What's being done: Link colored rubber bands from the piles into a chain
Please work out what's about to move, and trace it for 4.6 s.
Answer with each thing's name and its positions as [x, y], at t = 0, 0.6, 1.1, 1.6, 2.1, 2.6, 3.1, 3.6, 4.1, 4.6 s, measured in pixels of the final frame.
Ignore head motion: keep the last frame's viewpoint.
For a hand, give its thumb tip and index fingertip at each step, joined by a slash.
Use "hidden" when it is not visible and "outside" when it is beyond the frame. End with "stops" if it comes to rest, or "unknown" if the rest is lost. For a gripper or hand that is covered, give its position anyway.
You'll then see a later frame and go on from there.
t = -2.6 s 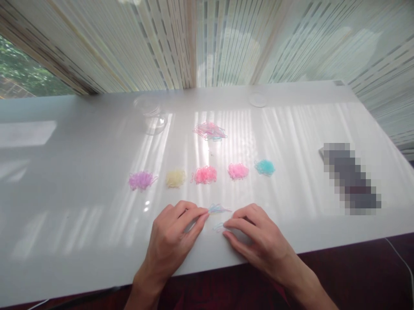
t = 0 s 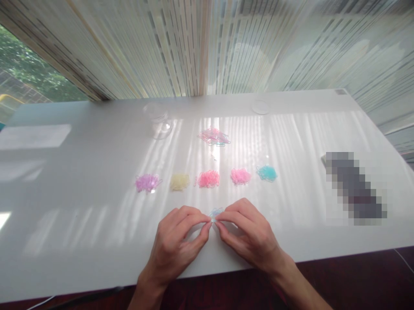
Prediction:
blue rubber band: [213, 221] [275, 176] [272, 175] hidden hidden hidden hidden hidden hidden hidden
left hand: [205, 223]/[209, 223] [203, 219]/[207, 220] [203, 218]/[207, 220] [207, 219]/[211, 213] [208, 216]/[211, 218] [210, 218]/[213, 215] [213, 217]/[219, 214] [211, 217]/[215, 216] [214, 219]/[217, 211] [210, 219]/[215, 217]
right hand: [221, 221]/[217, 221] [282, 178]/[280, 178] [280, 175]/[278, 176] [246, 208]/[241, 206] [230, 214]/[224, 215] [232, 215]/[226, 216] [230, 217]/[224, 216] [235, 213]/[232, 215] [231, 216]/[228, 218] [232, 221]/[228, 219]

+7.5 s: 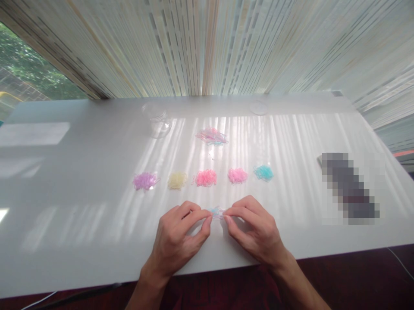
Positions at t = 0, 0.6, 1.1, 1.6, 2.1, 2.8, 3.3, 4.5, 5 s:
small bunch of mostly blue rubber bands: [217, 213] [216, 212] [216, 211] [216, 212] [216, 212] [216, 212] [208, 211] [208, 211] [212, 212]
pink rubber band: hidden [224, 208] [241, 176] [244, 177] [239, 178] [228, 183] [198, 199] hidden hidden
left hand: [207, 216]/[211, 218] [207, 216]/[211, 215] [206, 216]/[209, 219] [206, 216]/[209, 219] [206, 216]/[209, 219] [205, 214]/[209, 215] [188, 204]/[191, 202] [199, 217]/[203, 210] [202, 214]/[206, 216]
right hand: [229, 215]/[224, 217] [233, 207]/[230, 210] [247, 178]/[245, 180] [250, 179]/[248, 180] [246, 178]/[243, 180] [237, 186]/[231, 187] [211, 200]/[204, 200] [228, 217]/[221, 210] [224, 212]/[218, 210]

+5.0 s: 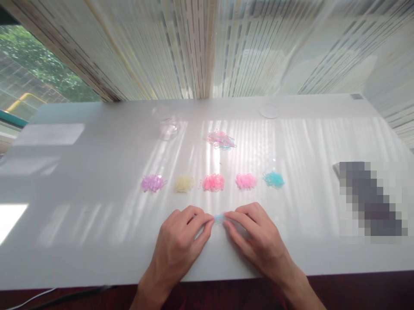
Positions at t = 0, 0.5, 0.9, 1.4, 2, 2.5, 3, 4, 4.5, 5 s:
blue rubber band: hidden hidden hidden [247, 204] [269, 193] [278, 180] hidden hidden hidden hidden
left hand: [208, 220]/[213, 222] [208, 222]/[213, 222] [209, 223]/[214, 222] [201, 206]/[202, 193] [208, 200]/[207, 186] [205, 210]/[208, 200] [211, 226]/[217, 216] [200, 212]/[204, 211] [217, 223]/[221, 227] [215, 224]/[224, 226]
right hand: [231, 219]/[225, 217] [226, 221]/[218, 220] [232, 220]/[224, 221] [260, 206]/[254, 207] [281, 198]/[275, 197] [285, 182]/[281, 182] [263, 212]/[253, 209] [226, 213]/[219, 214] [235, 232]/[229, 222] [234, 227]/[228, 223]

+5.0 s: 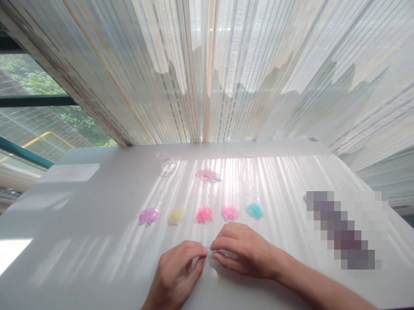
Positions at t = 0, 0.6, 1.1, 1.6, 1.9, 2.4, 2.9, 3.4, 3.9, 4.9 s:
blue rubber band: hidden hidden [213, 246] [257, 208] [253, 209] hidden hidden hidden hidden hidden
left hand: [201, 255]/[208, 256] [202, 257]/[209, 256] [197, 256]/[202, 254] [193, 255]/[196, 252] [193, 255]/[196, 254] [189, 252]/[197, 248] [195, 249]/[198, 251] [193, 243]/[197, 249] [191, 245]/[193, 244] [204, 246]/[209, 248]
right hand: [216, 257]/[212, 254] [215, 254]/[212, 254] [223, 243]/[220, 247] [261, 206]/[263, 212] [258, 209]/[259, 215] [253, 203]/[249, 205] [215, 251]/[211, 251] [217, 249]/[213, 252] [219, 243]/[215, 246] [223, 239]/[220, 242]

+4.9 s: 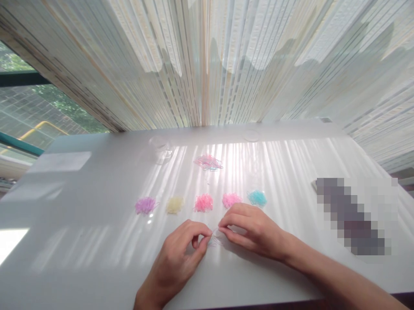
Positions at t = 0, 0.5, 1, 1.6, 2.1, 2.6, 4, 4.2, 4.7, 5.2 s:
pink rubber band: [216, 230] [224, 219] [235, 202] hidden hidden hidden hidden hidden hidden hidden
purple rubber band: hidden hidden hidden [215, 232] [145, 209] [147, 210] [125, 272] [119, 280] [123, 251] [139, 207]
left hand: [203, 236]/[209, 238] [200, 233]/[205, 230] [200, 233]/[205, 231] [208, 235]/[210, 233] [140, 213]/[141, 211] [142, 214]/[143, 211] [115, 281]/[125, 269] [109, 284]/[118, 275] [116, 251]/[122, 251] [133, 211]/[136, 212]
right hand: [223, 229]/[221, 232] [232, 216]/[231, 222] [242, 202]/[244, 207] [226, 229]/[224, 236] [224, 233]/[219, 236] [223, 231]/[220, 236] [223, 232]/[220, 237] [219, 233]/[217, 238] [221, 231]/[218, 235] [224, 231]/[223, 234]

